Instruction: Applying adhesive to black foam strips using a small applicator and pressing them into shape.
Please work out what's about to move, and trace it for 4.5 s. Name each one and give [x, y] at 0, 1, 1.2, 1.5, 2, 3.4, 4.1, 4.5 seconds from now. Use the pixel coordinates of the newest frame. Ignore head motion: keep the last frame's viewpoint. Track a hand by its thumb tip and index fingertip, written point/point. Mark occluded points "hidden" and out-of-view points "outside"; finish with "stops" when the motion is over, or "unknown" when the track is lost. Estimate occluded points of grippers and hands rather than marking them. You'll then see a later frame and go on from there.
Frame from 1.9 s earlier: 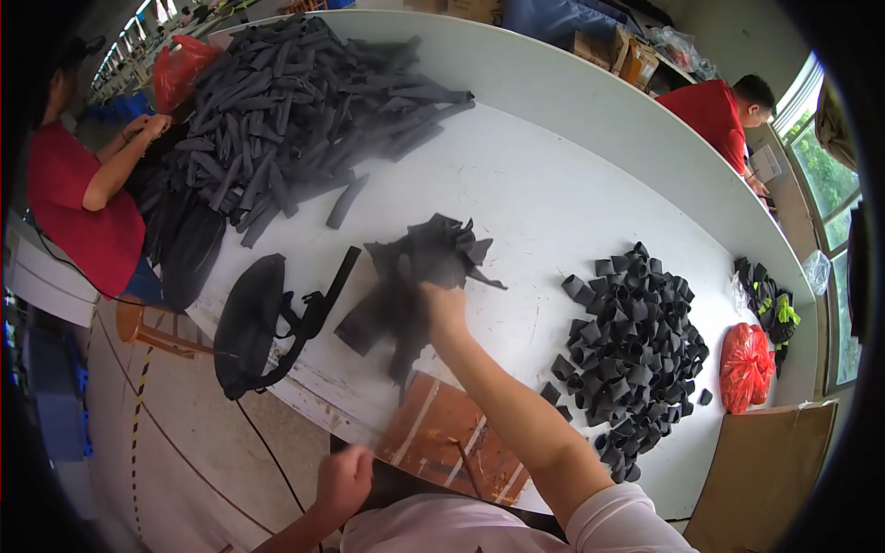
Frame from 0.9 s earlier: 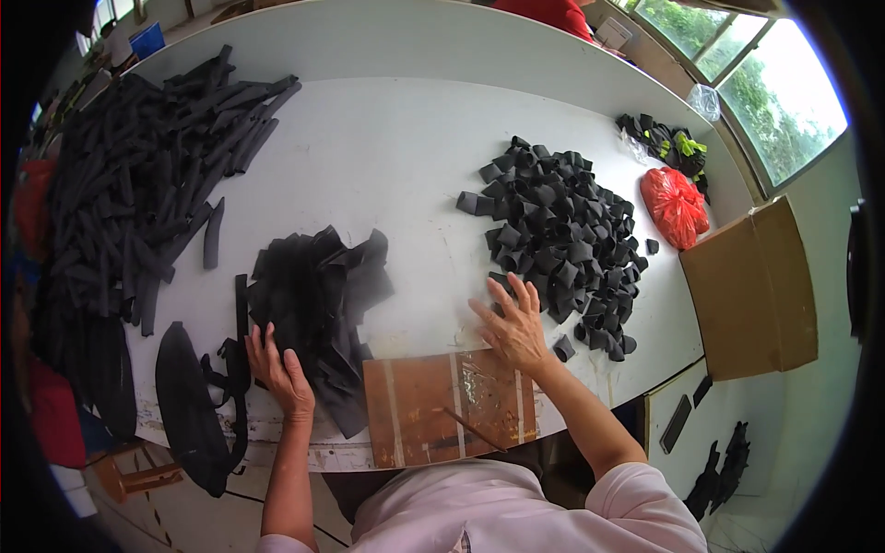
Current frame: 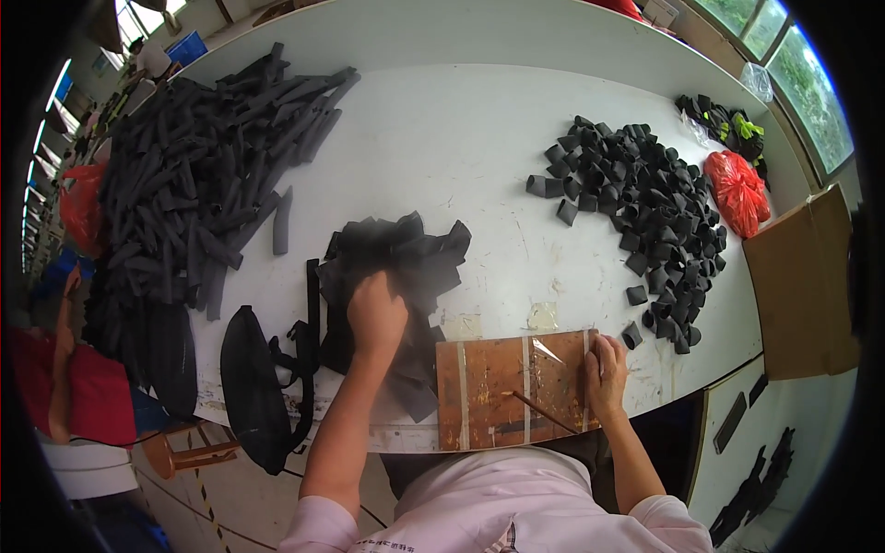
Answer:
black fabric sleeve: hidden [502, 322] [532, 333] [555, 369] [590, 412] [571, 423] [572, 419] [547, 404]
left hand: [394, 295]/[385, 284] [436, 345]/[416, 303] [416, 378]/[407, 363] [536, 446]/[535, 427] [563, 433]/[562, 434] [550, 448]/[553, 437] [542, 444]/[546, 435] [530, 435]/[529, 432]
right hand: [594, 355]/[600, 336] [525, 331]/[523, 325] [548, 343]/[549, 334] [565, 386]/[564, 382] [585, 411]/[581, 402] [568, 416]/[561, 414] [563, 416]/[561, 411] [559, 419]/[565, 420]

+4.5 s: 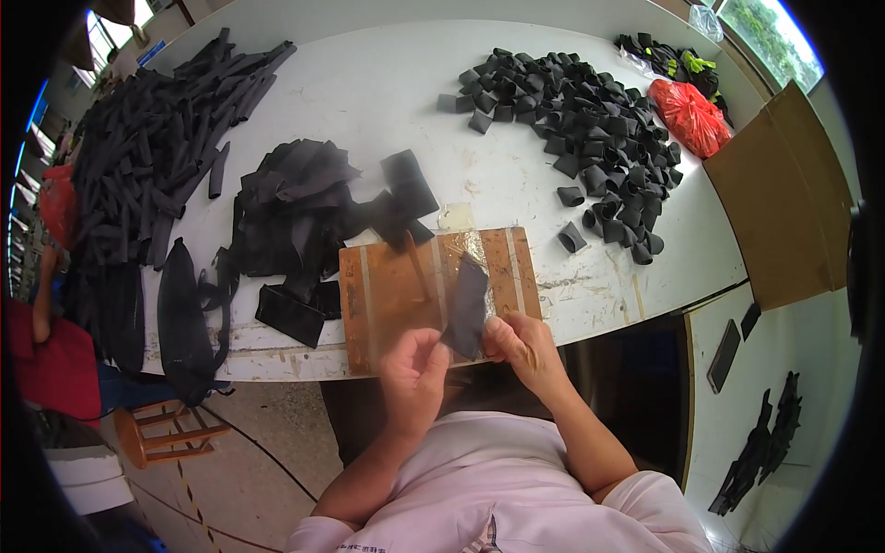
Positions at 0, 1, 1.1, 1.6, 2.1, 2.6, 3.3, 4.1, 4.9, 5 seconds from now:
black fabric sleeve: [466, 307] [447, 308] [444, 308] [438, 331] [433, 328] [461, 325] [443, 319] [455, 346] [420, 332] [391, 320]
left hand: [447, 345]/[446, 342] [445, 342]/[443, 338] [444, 341]/[443, 339] [428, 342]/[418, 333] [439, 346]/[428, 338] [457, 355]/[453, 346] [450, 347]/[438, 333] [443, 357]/[437, 339] [397, 314]/[392, 272] [370, 290]/[374, 248]
right hand: [485, 327]/[497, 332] [456, 351]/[457, 336] [454, 354]/[454, 340] [452, 351]/[451, 340] [457, 346]/[455, 337] [474, 359]/[471, 350] [470, 349]/[473, 338] [469, 344]/[470, 353] [436, 270]/[445, 296] [417, 238]/[429, 279]

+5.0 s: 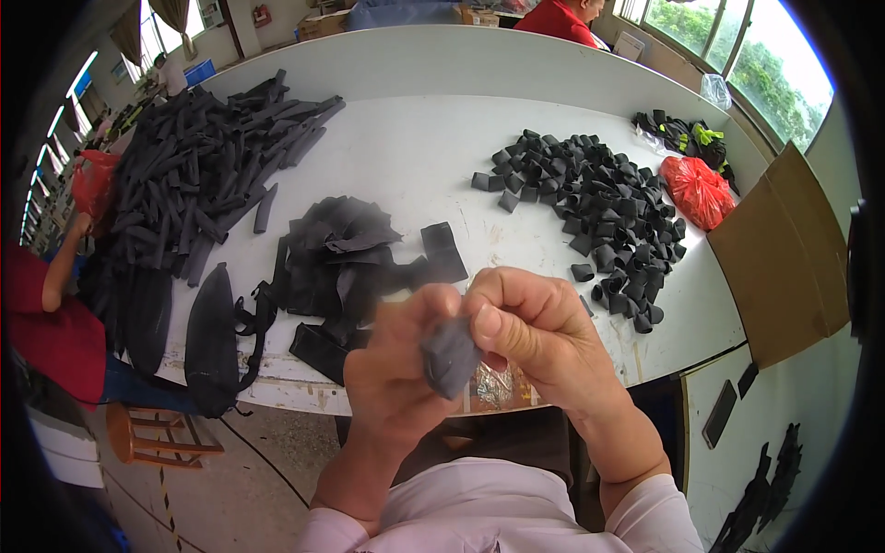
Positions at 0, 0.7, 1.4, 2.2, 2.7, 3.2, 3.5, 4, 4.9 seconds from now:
black fabric sleeve: [449, 357] [445, 312] [466, 323] [474, 310] [454, 325] [528, 297] [522, 339] stops
black fabric sleeve: [442, 252] [442, 252] [442, 252] [442, 252] [442, 252] [448, 251] [427, 237] [429, 376] [473, 384]
left hand: [436, 334]/[441, 305] [418, 307]/[429, 295] [449, 321]/[449, 303] [486, 320]/[479, 303] [421, 308]/[437, 299] [456, 245]/[428, 240] [424, 234]/[414, 238] [417, 375]/[429, 379] [452, 386]/[455, 387]
right hand: [478, 301]/[478, 331] [460, 302]/[465, 326] [466, 319]/[463, 319] [465, 346]/[469, 339] [460, 348]/[471, 345] [523, 327]/[519, 368] [512, 357]/[537, 378] [434, 392]/[442, 364] [494, 400]/[489, 377]

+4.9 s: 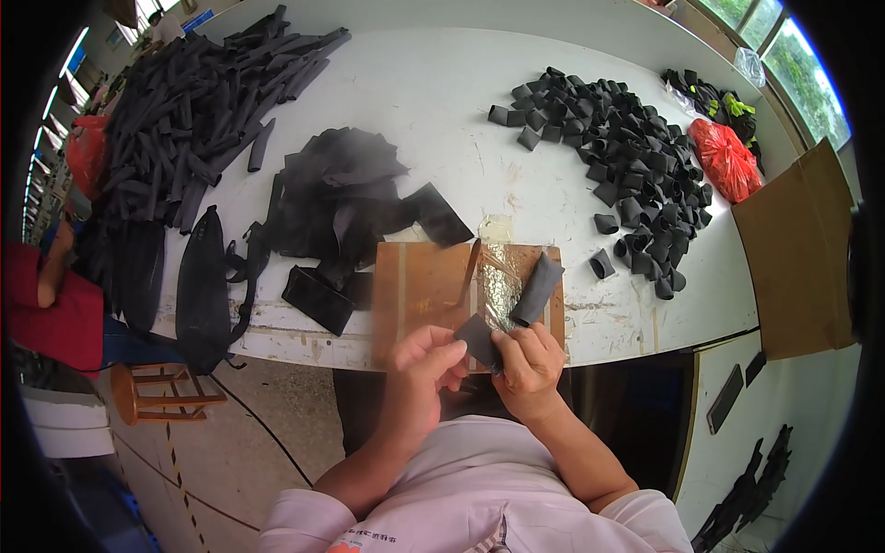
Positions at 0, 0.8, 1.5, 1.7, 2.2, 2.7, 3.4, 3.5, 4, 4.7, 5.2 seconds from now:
black fabric sleeve: [480, 341] [471, 343] [451, 329] [440, 303] [458, 331] [483, 371] [452, 295] [464, 255] [448, 263] [468, 278] [460, 262]
left hand: [457, 344]/[461, 345] [447, 350]/[456, 343] [469, 352]/[464, 353] [446, 342]/[444, 340] [451, 350]/[447, 333] [462, 398]/[473, 353] [430, 281]/[458, 211] [434, 259]/[454, 226] [416, 250]/[428, 239] [460, 266]/[443, 240] [488, 271]/[489, 255]
right hand: [502, 360]/[499, 335] [496, 357]/[494, 334] [472, 357]/[475, 343] [474, 349]/[469, 333] [470, 348]/[467, 355] [497, 351]/[485, 352] [477, 232]/[478, 271] [479, 239]/[477, 264] [463, 243]/[469, 276] [468, 260]/[452, 267] [469, 293]/[480, 280]

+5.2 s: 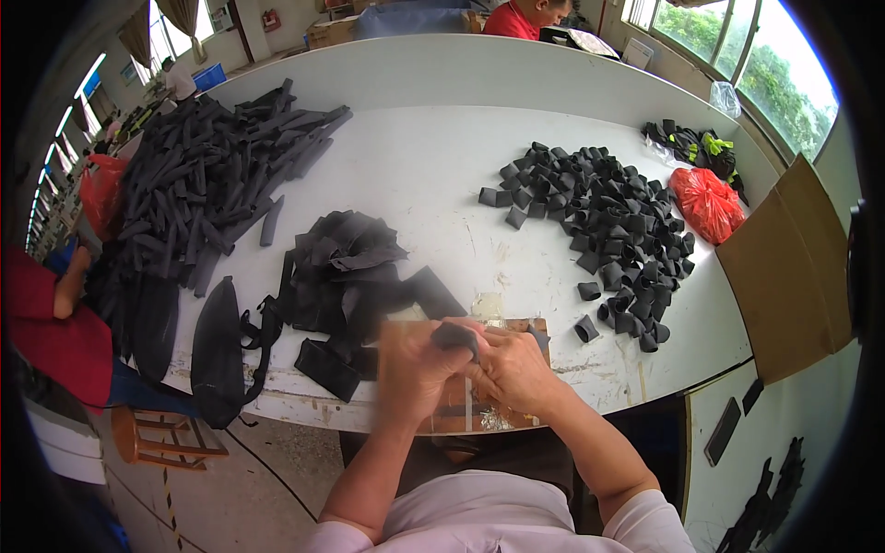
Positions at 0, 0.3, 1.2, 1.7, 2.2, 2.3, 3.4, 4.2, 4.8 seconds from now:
black fabric sleeve: [455, 339] [477, 341] [531, 325] [519, 328] stops
black fabric sleeve: [436, 293] [436, 293] [447, 295] [413, 344] [467, 391] [463, 395] [456, 397] [438, 371] [446, 405]
left hand: [477, 349]/[478, 334] [486, 356]/[479, 338] [434, 275]/[418, 265] [383, 356]/[380, 356] [414, 382]/[429, 391] [422, 384]/[433, 393] [432, 397]/[434, 396] [435, 408]/[429, 394] [437, 419]/[435, 390]
right hand: [463, 365]/[473, 354] [460, 373]/[464, 361] [535, 328]/[523, 374] [426, 420]/[435, 388] [482, 407]/[477, 387] [486, 409]/[480, 387] [477, 412]/[473, 388] [452, 402]/[453, 397] [459, 402]/[459, 413]

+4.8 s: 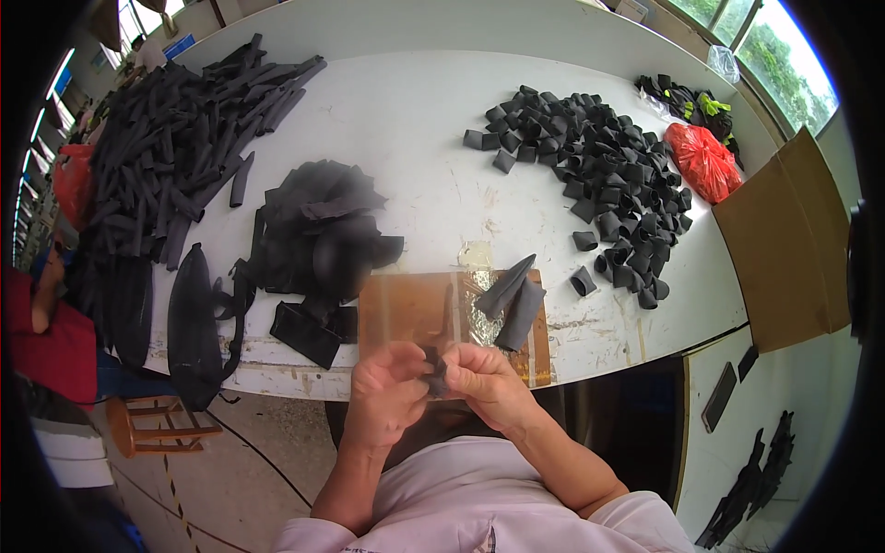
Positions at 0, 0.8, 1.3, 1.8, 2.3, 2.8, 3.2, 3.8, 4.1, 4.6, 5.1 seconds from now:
black fabric sleeve: [434, 369] [443, 328] [406, 269] [444, 305] [435, 296] [460, 298] [427, 299] [536, 213] [477, 257] stops
black fabric sleeve: hidden hidden hidden hidden hidden hidden hidden hidden [328, 213] [364, 322] [408, 339]
left hand: [425, 385]/[421, 352] [400, 305]/[409, 293] [380, 269]/[392, 250] [436, 310]/[423, 277] [430, 317]/[428, 309] [483, 302]/[479, 295] [373, 291]/[395, 286] [361, 190]/[357, 186] [364, 207]/[359, 209] [332, 295]/[333, 281] [413, 350]/[424, 341]
right hand: [448, 365]/[449, 377] [465, 271]/[464, 299] [436, 263]/[443, 295] [444, 288]/[447, 305] [447, 326]/[463, 314] [453, 325]/[449, 304] [443, 322]/[447, 311] [535, 249]/[508, 294] [511, 311]/[503, 344] [413, 376]/[425, 363] [420, 386]/[429, 362]

